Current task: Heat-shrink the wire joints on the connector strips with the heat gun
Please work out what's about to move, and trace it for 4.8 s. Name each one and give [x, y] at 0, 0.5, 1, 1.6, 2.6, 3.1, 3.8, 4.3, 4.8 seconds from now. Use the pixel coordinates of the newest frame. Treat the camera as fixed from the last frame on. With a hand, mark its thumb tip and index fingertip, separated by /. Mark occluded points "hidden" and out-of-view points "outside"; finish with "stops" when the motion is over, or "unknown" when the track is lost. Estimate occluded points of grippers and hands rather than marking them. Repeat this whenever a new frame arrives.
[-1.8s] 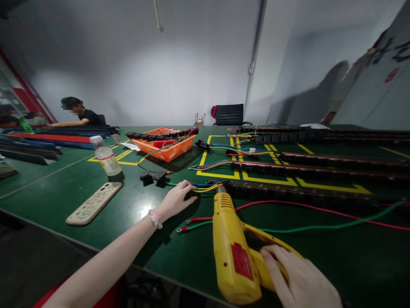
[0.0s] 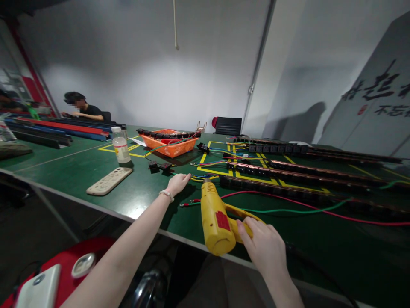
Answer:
yellow heat gun: [218, 221] [229, 216] [204, 220] [204, 221] [226, 216] [202, 220] [195, 223] [195, 218] [196, 217]
left hand: [191, 174]/[188, 185] [191, 174]/[187, 185] [190, 173]/[187, 184] [190, 174]/[187, 185] [190, 175]/[187, 186] [190, 174]/[188, 185] [192, 183]/[190, 186] [187, 180]/[191, 176] [190, 176]/[192, 178]
right hand: [239, 222]/[244, 230] [248, 232]/[253, 222] [223, 240]/[229, 226] [224, 240]/[230, 224] [243, 236]/[252, 224] [221, 241]/[228, 227] [214, 242]/[222, 226] [213, 236]/[222, 223] [213, 233]/[223, 224]

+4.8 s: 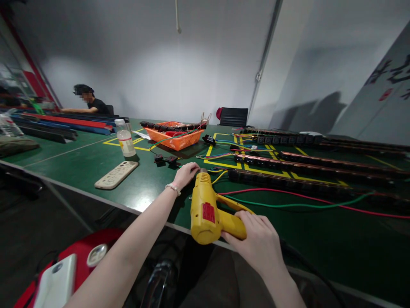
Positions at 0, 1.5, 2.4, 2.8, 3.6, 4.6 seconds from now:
yellow heat gun: [206, 211] [208, 206] [227, 208] [230, 207] [201, 206] [224, 207]
left hand: [198, 169]/[200, 171] [204, 176]/[204, 170] [202, 169]/[203, 169] [203, 169]/[203, 170] [200, 169]/[202, 170] [199, 166]/[201, 167]
right hand: [225, 228]/[235, 219] [222, 224]/[228, 216] [240, 225]/[248, 218] [243, 225]/[253, 218] [214, 225]/[223, 216] [237, 224]/[247, 218]

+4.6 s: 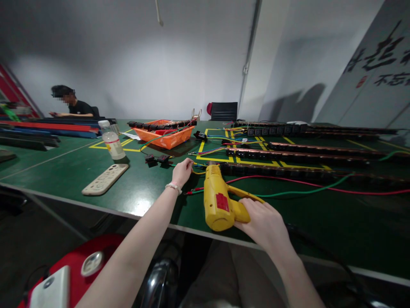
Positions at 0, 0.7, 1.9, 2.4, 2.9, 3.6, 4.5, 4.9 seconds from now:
yellow heat gun: [218, 201] [198, 202] [209, 201] [193, 200] [206, 201] [218, 202] [197, 205] [213, 201]
connector strip wire leads (yellow, green, blue): [200, 168] [206, 166] [201, 165] [206, 166] [209, 166] [200, 166] [207, 168] [199, 166]
right hand: [232, 216]/[240, 209] [212, 218]/[220, 207] [223, 218]/[231, 208] [205, 217]/[215, 209] [221, 217]/[228, 207] [237, 220]/[247, 211] [216, 223]/[225, 209] [233, 221]/[241, 209]

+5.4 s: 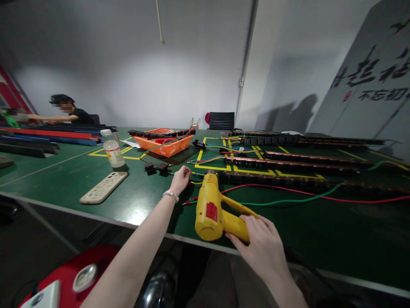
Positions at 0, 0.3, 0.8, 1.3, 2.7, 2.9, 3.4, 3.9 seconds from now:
yellow heat gun: [210, 210] [202, 210] [190, 210] [201, 210] [191, 209] [187, 209] [196, 211] [214, 211]
connector strip wire leads (yellow, green, blue): [198, 176] [197, 175] [205, 175] [196, 173] [207, 174] [206, 175] [206, 175] [197, 176]
right hand: [230, 231]/[239, 220] [219, 230]/[230, 220] [207, 230]/[218, 218] [219, 229]/[229, 219] [207, 230]/[221, 220] [202, 230]/[216, 218] [214, 227]/[225, 220] [235, 229]/[243, 219]

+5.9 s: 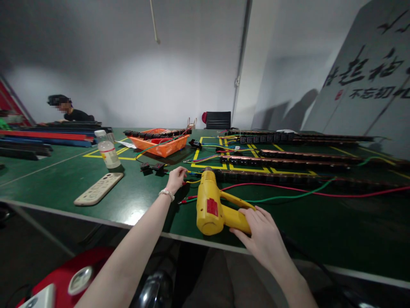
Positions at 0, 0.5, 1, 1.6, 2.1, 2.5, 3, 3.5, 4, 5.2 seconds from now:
yellow heat gun: [211, 205] [197, 209] [187, 210] [207, 208] [202, 208] [185, 209] [189, 209] [209, 209] [207, 207] [205, 209]
right hand: [232, 227]/[238, 213] [218, 231]/[225, 215] [207, 233]/[214, 216] [229, 229]/[235, 215] [223, 231]/[230, 217] [204, 230]/[212, 215] [211, 230]/[217, 214] [231, 231]/[237, 215] [228, 231]/[236, 217] [227, 231]/[234, 216]

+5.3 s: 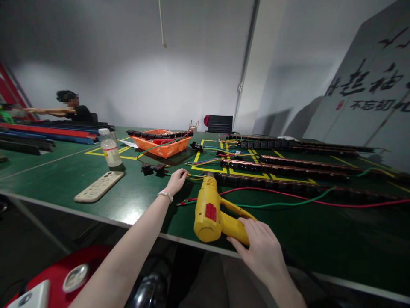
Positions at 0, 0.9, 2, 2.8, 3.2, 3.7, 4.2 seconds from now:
yellow heat gun: [209, 211] [214, 212] [187, 210] [189, 209] [204, 210] [210, 210] [189, 209]
right hand: [230, 235]/[238, 221] [231, 234]/[245, 223] [201, 231]/[214, 219] [208, 230]/[215, 216] [224, 231]/[231, 216] [232, 230]/[237, 214] [213, 230]/[217, 213]

